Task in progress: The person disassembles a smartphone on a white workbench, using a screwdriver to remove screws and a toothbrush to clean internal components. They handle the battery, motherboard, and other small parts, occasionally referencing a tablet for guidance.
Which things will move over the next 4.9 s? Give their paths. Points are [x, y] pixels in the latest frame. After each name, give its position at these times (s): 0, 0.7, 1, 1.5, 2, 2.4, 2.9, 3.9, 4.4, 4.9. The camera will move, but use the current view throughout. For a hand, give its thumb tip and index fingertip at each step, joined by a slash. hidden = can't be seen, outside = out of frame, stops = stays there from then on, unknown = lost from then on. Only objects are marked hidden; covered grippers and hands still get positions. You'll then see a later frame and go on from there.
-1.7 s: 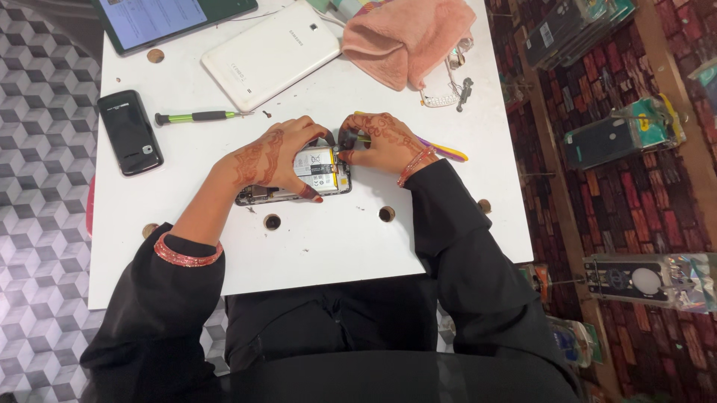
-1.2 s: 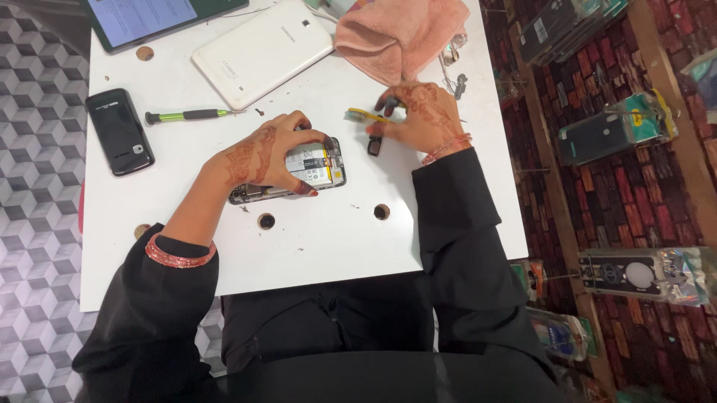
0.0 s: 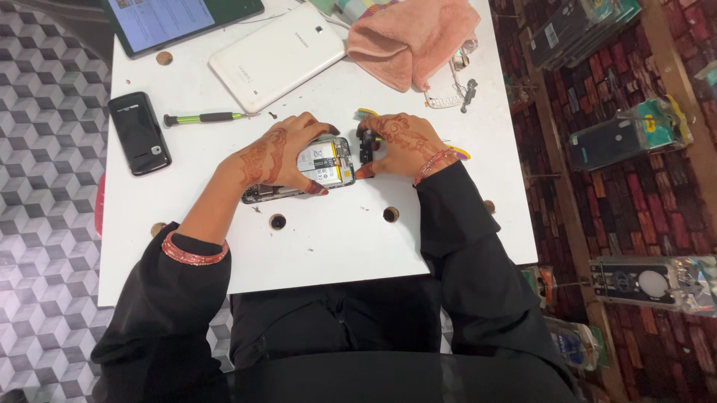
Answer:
green and black precision screwdriver: [376, 139] [375, 133] [370, 132] [362, 133] [370, 126] [361, 128] [394, 110] [353, 112] [354, 112] [364, 110]
small black phone speaker cover: [365, 151] [354, 159] [349, 162] [345, 163] stops
left hand: [319, 199]/[333, 136] [319, 199]/[330, 139] [319, 199]/[330, 138] [320, 199]/[330, 137] [319, 198]/[327, 128] [318, 197]/[328, 126] [318, 199]/[325, 132] [317, 198]/[330, 134] [320, 198]/[335, 142] [337, 192]/[334, 136]
right hand: [364, 179]/[363, 130] [369, 146]/[359, 125] [351, 141]/[350, 134] [344, 143]/[342, 134] [349, 132]/[351, 118] [339, 146]/[355, 126] [390, 83]/[377, 94] [344, 126]/[345, 117] [344, 124]/[348, 120] [350, 121]/[356, 116]

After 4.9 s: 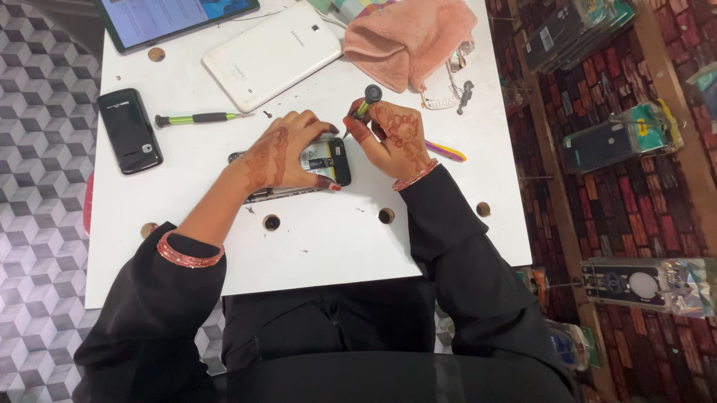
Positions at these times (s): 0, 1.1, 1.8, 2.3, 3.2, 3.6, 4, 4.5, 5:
green and black precision screwdriver: [362, 111] [354, 144] [361, 111] [341, 115] [350, 105] [364, 112] [357, 112] [362, 100] [362, 101]
left hand: [334, 193]/[331, 137] [333, 177]/[332, 137] [280, 97]/[274, 85] [275, 110]/[276, 97] [289, 102]/[290, 91] [324, 117]/[329, 118] [323, 119]/[328, 121] [326, 124]/[328, 120] [325, 124]/[322, 119]
right hand: [347, 122]/[353, 118] [347, 155]/[347, 149] [357, 125]/[337, 112] [343, 151]/[327, 130] [326, 131]/[330, 115] [334, 124]/[330, 122] [347, 127]/[329, 117] [348, 125]/[339, 117] [355, 131]/[337, 118]

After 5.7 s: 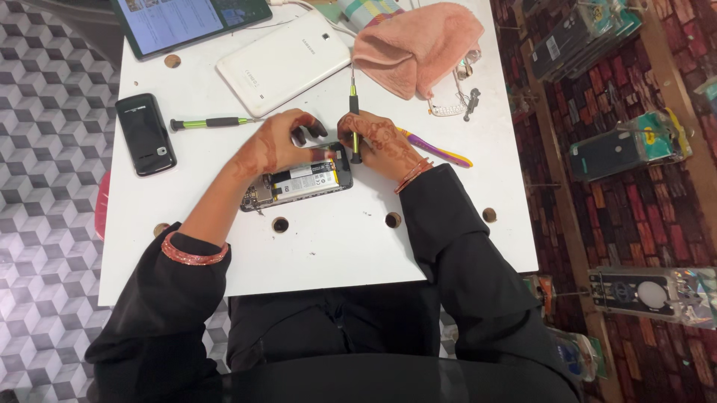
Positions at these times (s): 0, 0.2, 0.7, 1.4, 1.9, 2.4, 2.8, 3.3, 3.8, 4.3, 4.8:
green and black precision screwdriver: [354, 116] [354, 116] [357, 111] [365, 105] [364, 108] [358, 113] [358, 115] [350, 125] stops
left hand: [330, 157]/[316, 134] [342, 170]/[322, 139] [344, 176]/[321, 138] [339, 199]/[317, 139] [344, 170]/[318, 128] [346, 167]/[321, 125] [334, 156]/[315, 123] [329, 151]/[303, 114] stops
right hand: [362, 144]/[345, 137] [358, 140]/[346, 137] [362, 146]/[346, 135] [357, 138]/[349, 122] [350, 140]/[345, 127] [347, 147]/[340, 134] [349, 149]/[342, 140] [354, 160]/[339, 154] stops

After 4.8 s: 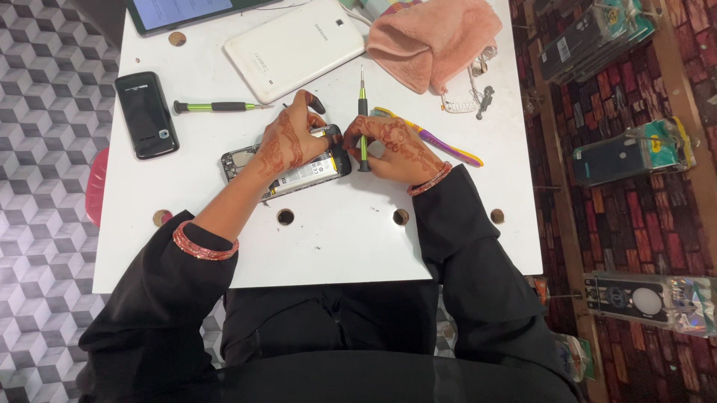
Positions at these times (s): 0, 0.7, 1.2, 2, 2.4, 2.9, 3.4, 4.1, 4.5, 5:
green and black precision screwdriver: [363, 119] [351, 121] [385, 104] [392, 100] [383, 113] [365, 133] [368, 143] stops
right hand: [363, 154]/[351, 146] [347, 141]/[341, 142] [366, 134]/[359, 123] [383, 132]/[373, 116] [406, 134]/[376, 123] [375, 174]/[372, 158] [389, 161]/[378, 155] [365, 139]/[353, 127] [353, 157]/[344, 151] [314, 258]/[296, 244]

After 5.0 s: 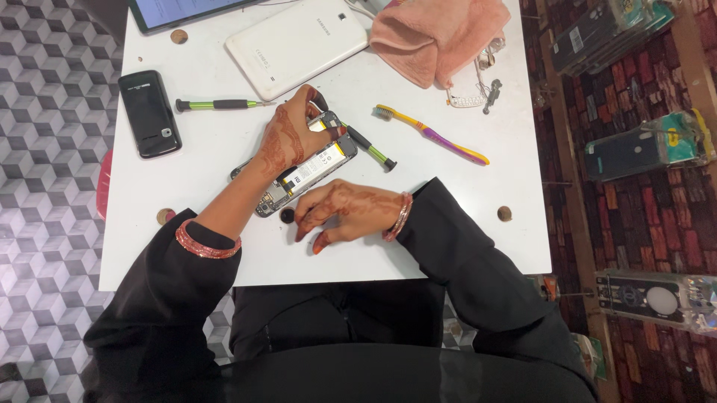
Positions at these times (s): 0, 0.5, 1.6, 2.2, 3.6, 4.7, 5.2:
left hand: [342, 134]/[316, 105] [343, 134]/[316, 101] [339, 130]/[318, 101] [329, 119]/[302, 95] [335, 123]/[313, 99] stops
right hand: [317, 256]/[300, 242] [313, 254]/[309, 248] [342, 160]/[325, 157] [375, 123]/[358, 108] [348, 135]/[344, 129] stops

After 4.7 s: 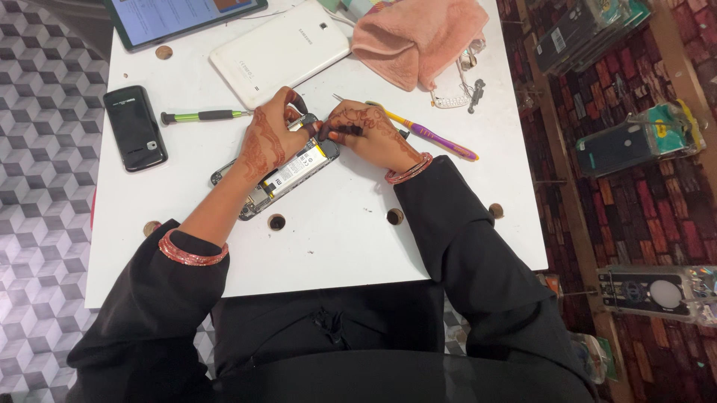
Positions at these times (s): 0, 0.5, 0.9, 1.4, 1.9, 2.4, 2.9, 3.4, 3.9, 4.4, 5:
green and black precision screwdriver: [371, 118] [371, 118] [371, 118] [370, 123] [364, 86] [370, 83] [355, 101] [349, 109] [340, 121] stops
left hand: [319, 127]/[298, 106] [316, 128]/[298, 108] [321, 128]/[296, 106] [320, 132]/[299, 111] [332, 149]/[311, 125] [330, 183]/[332, 141] [343, 167]/[328, 151] [343, 168]/[330, 151] [342, 172]/[331, 144] [342, 171]/[327, 145] [347, 179]/[335, 148]
right hand: [331, 138]/[324, 134] [331, 136]/[321, 131] [335, 135]/[333, 124] [365, 125]/[346, 100] [380, 103]/[370, 59] [355, 100]/[361, 78] [346, 121]/[372, 54] [344, 129]/[355, 67] [348, 127]/[349, 95] [329, 139]/[342, 107] [331, 140]/[354, 112]

